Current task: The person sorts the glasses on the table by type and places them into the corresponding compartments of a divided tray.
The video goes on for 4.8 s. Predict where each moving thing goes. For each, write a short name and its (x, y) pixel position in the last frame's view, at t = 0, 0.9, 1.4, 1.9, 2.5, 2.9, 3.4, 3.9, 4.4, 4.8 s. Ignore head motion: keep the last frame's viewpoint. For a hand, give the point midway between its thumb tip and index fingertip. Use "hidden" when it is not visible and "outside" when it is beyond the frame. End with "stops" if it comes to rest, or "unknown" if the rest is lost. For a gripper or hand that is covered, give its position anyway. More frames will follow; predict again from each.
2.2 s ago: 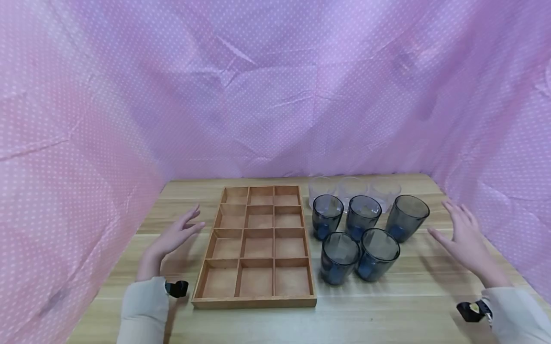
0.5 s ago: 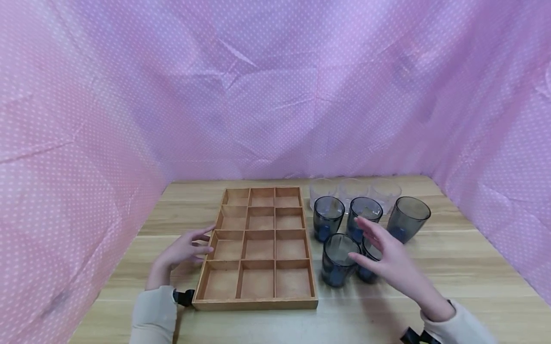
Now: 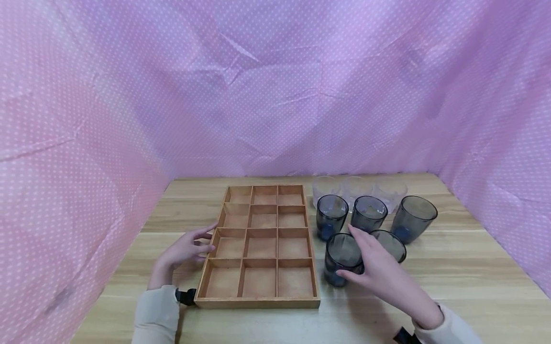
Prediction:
smoky blue glass tumbler: (343, 259) (340, 259) (344, 250) (332, 245) (291, 238) (264, 222) (248, 206) (238, 200) (235, 198) (233, 204)
right hand: (343, 249) (339, 251) (344, 238) (333, 231) (287, 223) (259, 206) (241, 190) (232, 183) (229, 184) (228, 191)

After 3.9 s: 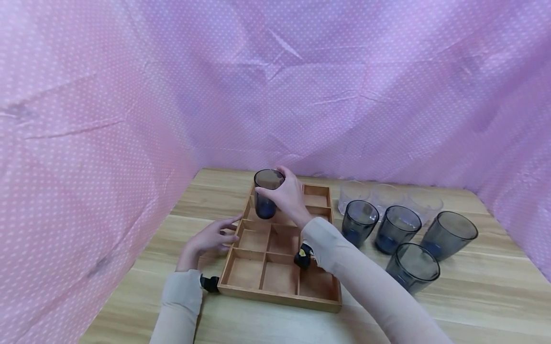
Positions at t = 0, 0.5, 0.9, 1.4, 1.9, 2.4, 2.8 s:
smoky blue glass tumbler: (268, 194) (264, 192) (262, 197) (259, 200) stops
right hand: (263, 177) (260, 178) (257, 185) (253, 190) (258, 193) (270, 203) (284, 216)

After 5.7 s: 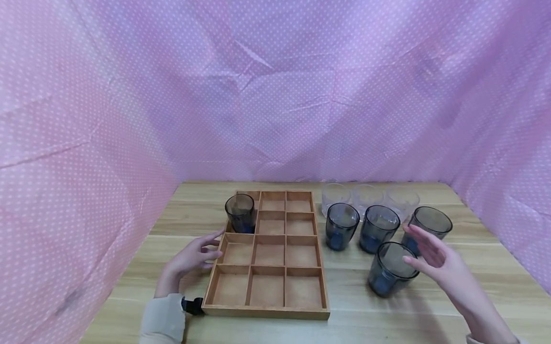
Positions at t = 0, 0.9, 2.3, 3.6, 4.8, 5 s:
smoky blue glass tumbler: (393, 269) (392, 268) (364, 259) (305, 248) (278, 206) (278, 206)
right hand: (408, 243) (402, 264) (369, 251) (306, 238) (279, 196) (279, 196)

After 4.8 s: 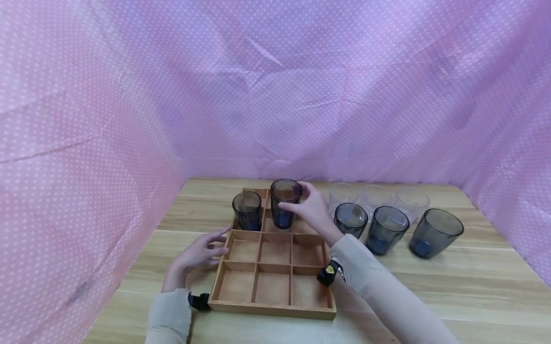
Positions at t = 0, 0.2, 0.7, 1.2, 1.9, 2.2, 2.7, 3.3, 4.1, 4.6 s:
right hand: (286, 193) (286, 193) (280, 200) (279, 205) (280, 206) (286, 205) (296, 214) (312, 222) (338, 236) (358, 236)

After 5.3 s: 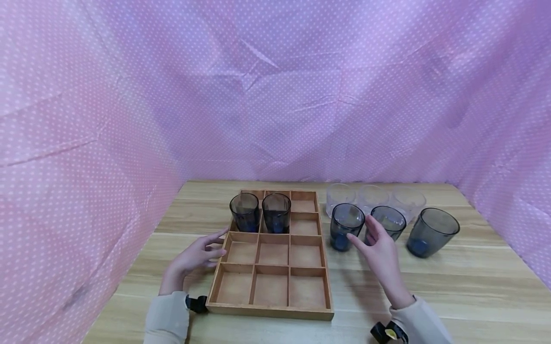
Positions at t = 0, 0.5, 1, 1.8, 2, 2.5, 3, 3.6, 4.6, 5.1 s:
smoky blue glass tumbler: (345, 226) (346, 227) (343, 226) (337, 213) (327, 211) (314, 210) (314, 212) (309, 215) stops
right hand: (359, 226) (354, 219) (347, 219) (338, 203) (330, 200) (317, 199) (317, 203) (311, 208) (313, 211) (319, 211)

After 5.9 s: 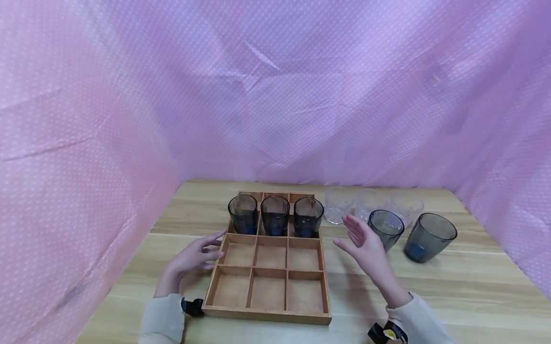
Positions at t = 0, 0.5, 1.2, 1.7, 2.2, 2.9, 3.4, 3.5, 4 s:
smoky blue glass tumbler: (384, 230) (384, 230) (384, 230) (384, 230) (384, 230) (382, 234) (382, 234) (382, 233) (365, 232)
right hand: (340, 228) (362, 239) (382, 248) (397, 246) (399, 232) (389, 226) (388, 228) (389, 227) (370, 225)

